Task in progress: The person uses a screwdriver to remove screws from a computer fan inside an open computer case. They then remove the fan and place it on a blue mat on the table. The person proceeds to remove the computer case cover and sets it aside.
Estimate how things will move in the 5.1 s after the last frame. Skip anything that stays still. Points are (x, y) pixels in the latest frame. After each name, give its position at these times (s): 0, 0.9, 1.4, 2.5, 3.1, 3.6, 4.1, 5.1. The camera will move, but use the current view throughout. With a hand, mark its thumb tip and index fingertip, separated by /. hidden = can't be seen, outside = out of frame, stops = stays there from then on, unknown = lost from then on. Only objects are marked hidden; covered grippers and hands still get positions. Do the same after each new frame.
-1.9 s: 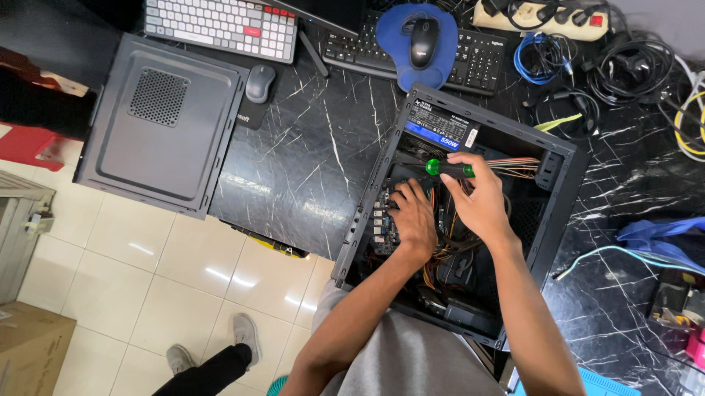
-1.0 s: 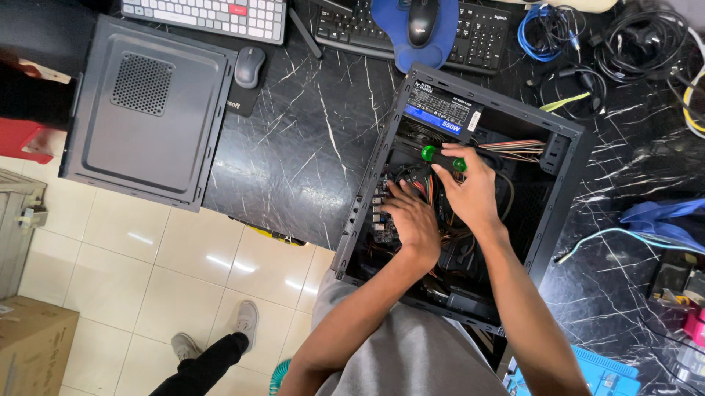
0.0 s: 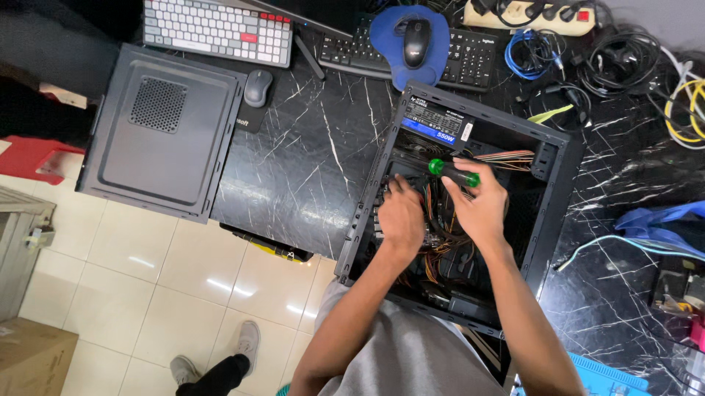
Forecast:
green and black screwdriver: (441, 168) (535, 216) (593, 362) outside outside outside outside (447, 211)
small screw: hidden (468, 177) (535, 269) outside outside hidden hidden hidden
left hand: (407, 207)/(396, 178) (463, 179)/(467, 170) (563, 271)/(566, 270) outside outside outside outside/(500, 395) (422, 224)/(412, 174)
right hand: (445, 179)/(456, 167) (545, 235)/(568, 226) (600, 389)/outside outside outside outside outside (432, 229)/(445, 223)

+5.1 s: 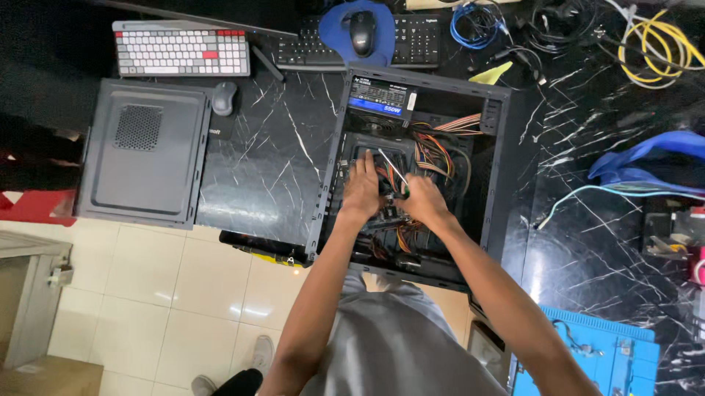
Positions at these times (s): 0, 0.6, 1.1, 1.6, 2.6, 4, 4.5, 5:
green and black screwdriver: (405, 184) (437, 170) (425, 173) (421, 196) (422, 201) (430, 198) (431, 199) (431, 191)
motherboard with black cooling fan: (377, 196) (379, 188) (378, 192) (381, 192) (381, 193) (383, 186) (388, 184) (391, 178)
left hand: (385, 200)/(367, 153) (393, 204)/(374, 153) (394, 205)/(377, 154) (397, 202)/(380, 155) (390, 201)/(379, 154) (384, 191)/(379, 152) (388, 187)/(392, 151) (390, 184)/(400, 144)
right hand: (395, 203)/(406, 196) (420, 178)/(429, 179) (411, 185)/(425, 185) (414, 215)/(421, 210) (411, 216)/(422, 217) (419, 209)/(423, 212) (424, 207)/(424, 210) (408, 205)/(422, 209)

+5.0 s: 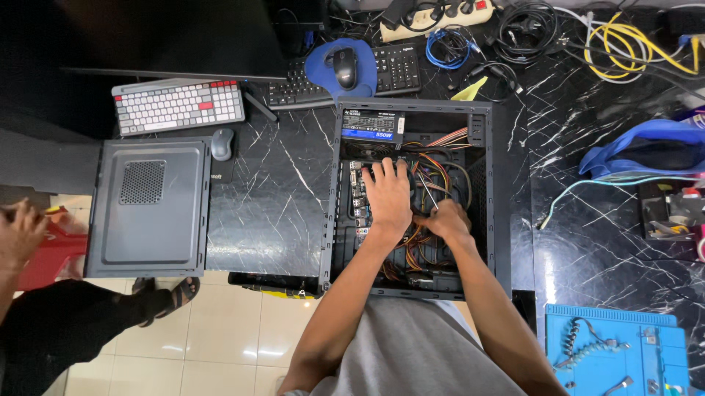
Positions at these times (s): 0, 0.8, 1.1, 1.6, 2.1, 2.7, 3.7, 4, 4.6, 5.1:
green and black screwdriver: (435, 206) (438, 201) (437, 203) (437, 204) (462, 183) (546, 228) outside outside outside outside
motherboard with black cooling fan: (394, 198) (391, 199) (392, 195) (394, 189) (396, 189) (469, 204) outside outside outside outside
left hand: (395, 204)/(400, 165) (386, 203)/(389, 164) (389, 202)/(403, 164) (398, 189)/(413, 157) (415, 206)/(408, 151) (491, 230)/(530, 164) outside outside outside outside
right hand: (414, 222)/(428, 224) (425, 218)/(433, 216) (423, 223)/(428, 220) (425, 220)/(426, 216) (448, 167)/(442, 184) (526, 204)/(530, 198) outside outside outside outside

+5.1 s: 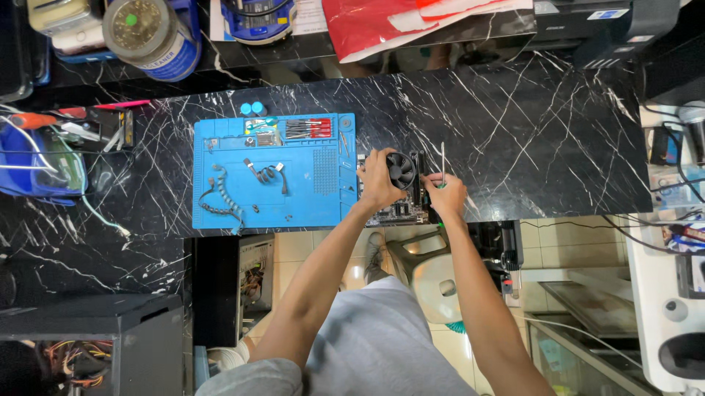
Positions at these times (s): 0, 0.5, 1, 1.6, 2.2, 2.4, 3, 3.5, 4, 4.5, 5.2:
green and black screwdriver: (443, 184) (444, 180) (245, 274) outside outside outside outside outside outside outside outside
open black computer case: (88, 350) (88, 350) (88, 350) (88, 350) (88, 350) (88, 350) (101, 362) (99, 355) (113, 340) stops
left hand: (405, 192)/(393, 153) (391, 181)/(364, 145) (208, 267)/(199, 251) outside outside outside outside outside outside outside outside
right hand: (423, 179)/(427, 179) (421, 177)/(424, 172) (221, 288)/(218, 264) outside outside outside outside outside outside outside outside

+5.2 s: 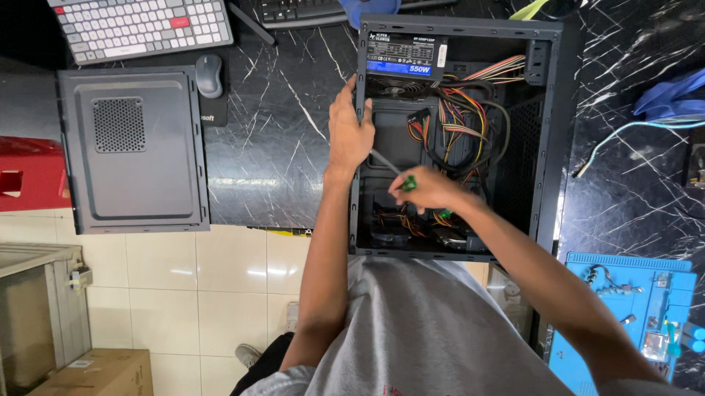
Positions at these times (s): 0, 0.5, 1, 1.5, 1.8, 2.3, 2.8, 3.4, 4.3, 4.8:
green and black screwdriver: (407, 183) (403, 200) (401, 197) (408, 186) (410, 185) (409, 187) (411, 186) (413, 184) (572, 142) (568, 149)
left hand: (365, 101)/(354, 74) (366, 104)/(353, 77) (366, 104)/(353, 77) (365, 105)/(351, 79) (363, 109)/(351, 84) (358, 120)/(349, 85) stops
right hand: (398, 198)/(394, 193) (400, 225)/(402, 214) (398, 217)/(404, 214) (405, 212)/(408, 209) (408, 211)/(413, 205) (409, 208)/(407, 203) (410, 207)/(415, 202) (408, 204)/(405, 197) (540, 137)/(557, 148) (543, 148)/(559, 142)

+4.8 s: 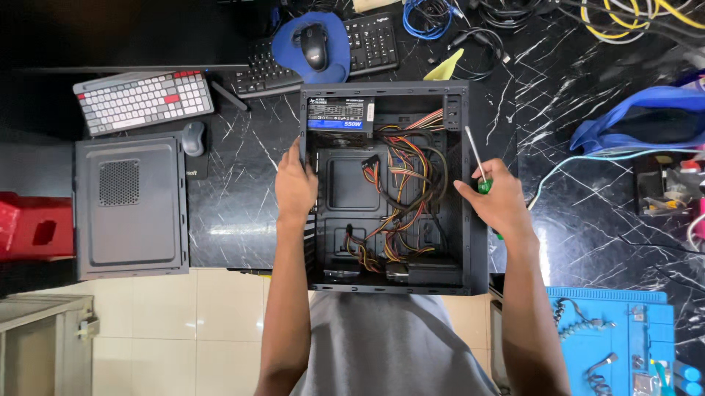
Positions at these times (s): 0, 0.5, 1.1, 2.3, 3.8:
green and black screwdriver: (485, 185) (494, 201) (473, 208) (429, 248) (429, 243)
left hand: (307, 170)/(300, 140) (306, 162)/(300, 147) (370, 245)/(368, 230) (403, 262)/(397, 260) (397, 262)/(402, 256)
right hand: (462, 185)/(478, 180) (464, 202)/(483, 202) (457, 208)/(468, 212) (410, 260)/(425, 258) (410, 261)/(426, 255)

